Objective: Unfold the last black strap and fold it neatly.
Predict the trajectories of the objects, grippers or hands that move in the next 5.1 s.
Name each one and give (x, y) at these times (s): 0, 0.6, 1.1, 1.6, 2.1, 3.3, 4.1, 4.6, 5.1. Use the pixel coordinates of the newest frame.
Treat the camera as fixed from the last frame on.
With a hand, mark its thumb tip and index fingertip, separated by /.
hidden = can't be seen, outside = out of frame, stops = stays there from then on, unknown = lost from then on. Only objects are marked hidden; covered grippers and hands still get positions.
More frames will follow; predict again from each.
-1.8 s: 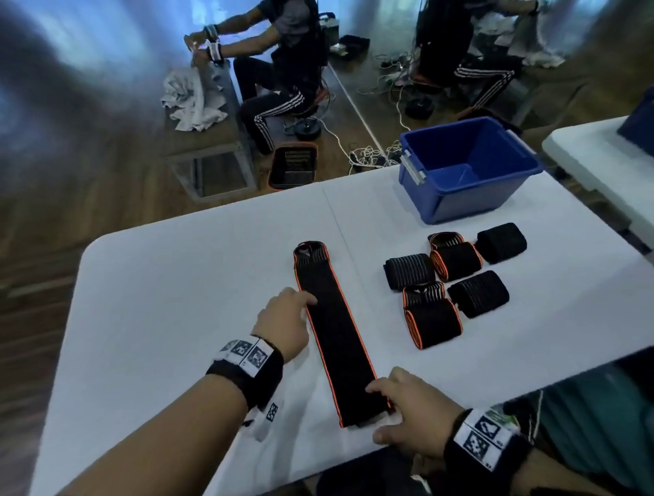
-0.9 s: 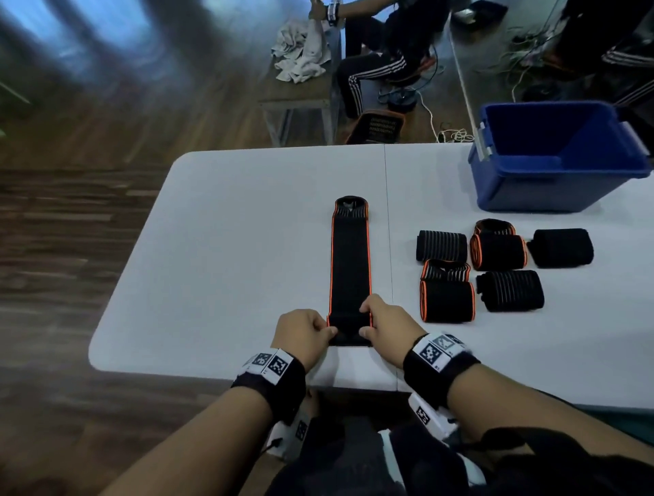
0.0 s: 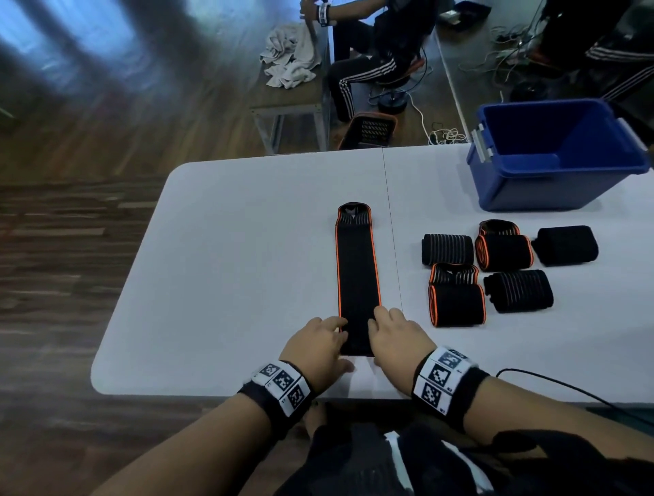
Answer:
black strap with orange edges: (358, 280) (360, 277) (355, 282) (354, 278) (351, 285) (357, 279) (349, 272) (443, 252) (611, 285)
left hand: (355, 361)/(345, 339) (340, 316)/(335, 309) (335, 329)/(344, 311) (336, 315)/(336, 315) (337, 310)/(330, 322) (341, 287)/(337, 300) (333, 273)/(321, 288) (397, 273)/(398, 265) (453, 314)/(463, 281)
right hand: (377, 355)/(378, 330) (375, 313)/(386, 305) (367, 340)/(369, 320) (370, 308)/(382, 326) (366, 304)/(384, 326) (374, 280)/(379, 309) (349, 273)/(359, 247) (450, 257)/(464, 234) (627, 293)/(645, 281)

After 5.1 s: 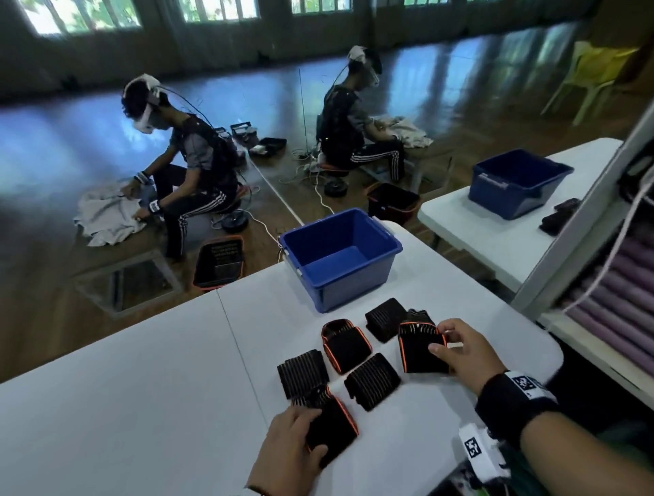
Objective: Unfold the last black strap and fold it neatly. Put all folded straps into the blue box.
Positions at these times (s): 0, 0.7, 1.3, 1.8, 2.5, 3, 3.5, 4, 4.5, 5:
black strap with orange edges: (423, 346) (415, 356) (414, 355) (414, 355) (414, 355) (414, 355) (414, 355) (414, 355) (411, 364) (413, 351)
black strap with grey stripes: (386, 318) (386, 318) (384, 317) (384, 320) (419, 248) (377, 288) stops
blue plastic box: (340, 258) (340, 258) (343, 251) (345, 251) (405, 262) (410, 269) (407, 267) (405, 255) (407, 261) (407, 261)
left hand: (328, 444)/(324, 402) (335, 428)/(325, 406) (309, 266)/(295, 259) (314, 268)/(298, 255) (356, 265)/(352, 250) stops
right hand: (433, 349)/(436, 336) (420, 342)/(420, 333) (391, 316)/(381, 299) (393, 323)/(385, 302) (431, 250)/(417, 239) (380, 285)/(377, 278) (383, 290)/(382, 283) (414, 308)/(395, 294) (418, 360)/(401, 347) (419, 347)/(408, 335)

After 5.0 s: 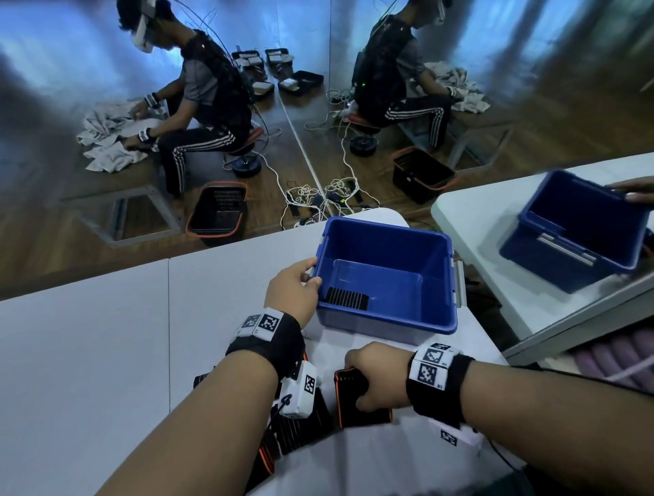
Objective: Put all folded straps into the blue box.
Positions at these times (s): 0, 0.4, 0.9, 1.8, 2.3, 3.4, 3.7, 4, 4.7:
black strap with orange edges: (358, 398) (363, 270) (351, 266) (317, 286) stops
black strap with orange edges: hidden hidden hidden hidden (289, 364) (359, 274) (397, 283) (405, 300) (368, 308)
blue plastic box: (386, 278) (384, 285) (382, 282) (388, 280) (395, 282) (402, 276) (406, 274) (405, 271) (397, 275)
left hand: (317, 274)/(318, 253) (317, 277)/(320, 255) (317, 278)/(318, 256) (318, 277)/(318, 257) (301, 377)/(287, 328) (360, 283)/(369, 263) (392, 290)/(391, 272) (400, 310)/(400, 289) (398, 278)/(397, 274)
right hand: (360, 403)/(354, 380) (366, 281)/(363, 252) (349, 270)/(351, 260) (373, 254)/(374, 229) (421, 320)/(442, 285) (422, 320)/(458, 279) (424, 322)/(451, 276) (424, 318)/(458, 274) (422, 319)/(450, 277)

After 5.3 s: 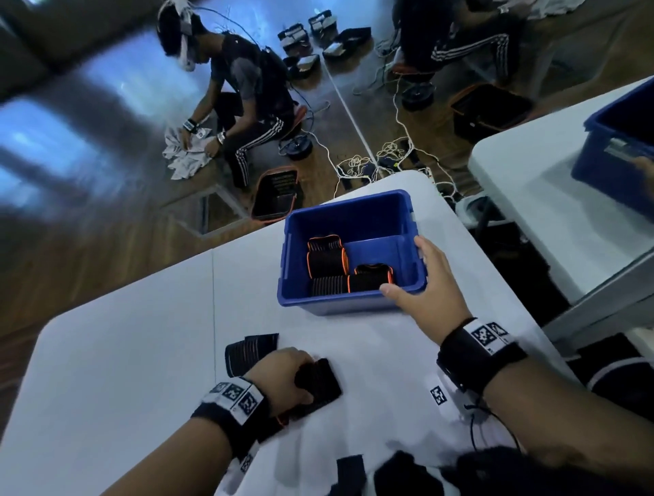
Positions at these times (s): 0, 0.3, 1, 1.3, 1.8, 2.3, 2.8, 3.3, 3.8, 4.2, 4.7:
black strap with grey stripes: (317, 385) (316, 387) (339, 243) (367, 252) (376, 251) (361, 259) stops
black strap with grey stripes: (249, 353) (249, 353) (249, 353) (249, 353) (249, 353) (249, 353) (258, 353) (265, 352) (241, 320) (316, 270) (323, 283)
blue plastic box: (352, 253) (352, 252) (355, 250) (354, 249) (356, 250) (353, 251) (340, 258) (338, 262) (339, 259) (343, 257) (345, 256)
left hand: (312, 396)/(314, 361) (311, 399)/(310, 370) (323, 249)/(334, 231) (355, 248)/(364, 235) (365, 239)/(375, 235) (356, 230)/(364, 220) (236, 349)/(253, 333) (253, 358)/(263, 333) (236, 330)/(240, 301) (309, 273)/(317, 251) (316, 279)/(325, 274)
right hand: (385, 285)/(416, 238) (386, 286)/(416, 237) (387, 287)/(416, 237) (386, 287)/(415, 236) (387, 285)/(417, 234) (388, 286)/(416, 235) (379, 286)/(402, 235) stops

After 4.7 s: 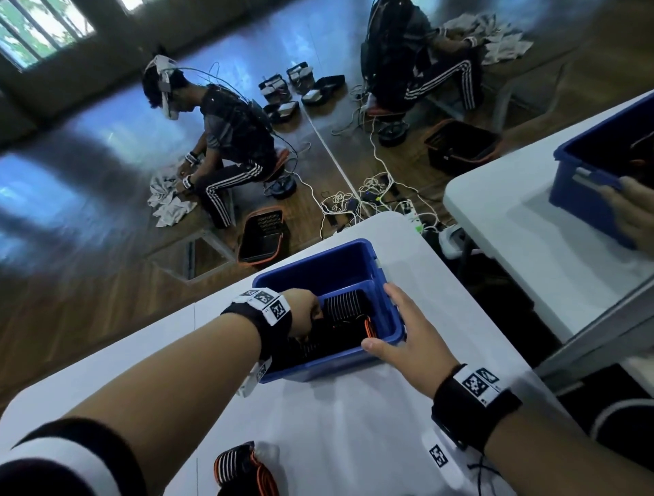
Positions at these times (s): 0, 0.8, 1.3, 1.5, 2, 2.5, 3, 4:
black strap with grey stripes: (310, 335) (302, 349) stops
black strap with orange edges: (243, 475) (244, 490) (253, 492) (250, 480) (295, 320) (347, 323) (352, 323) (346, 329)
left hand: (301, 334)/(311, 327) outside/(242, 434) outside outside/(234, 490) (292, 336)/(281, 322) (337, 340)/(343, 306) (345, 337)/(344, 310) (260, 329)/(245, 313)

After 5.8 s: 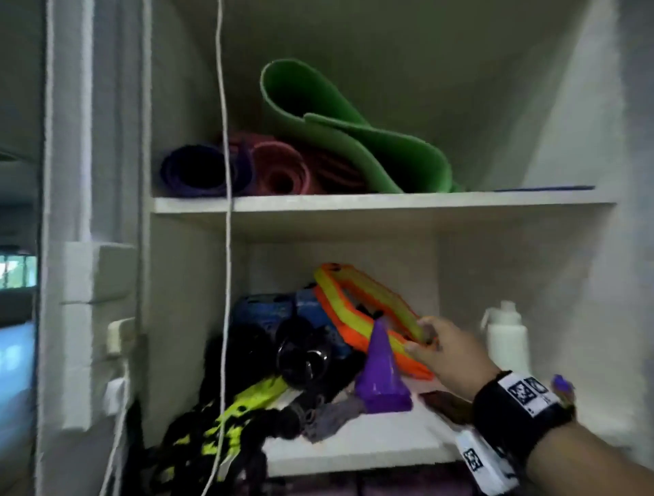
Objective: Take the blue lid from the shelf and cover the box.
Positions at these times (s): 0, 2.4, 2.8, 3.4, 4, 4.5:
blue lid with black handle: (545, 188) (530, 225) (390, 382) outside hidden hidden
right hand: (404, 348)/(414, 329) (559, 249)/(591, 229) (430, 386)/(446, 346) outside unknown

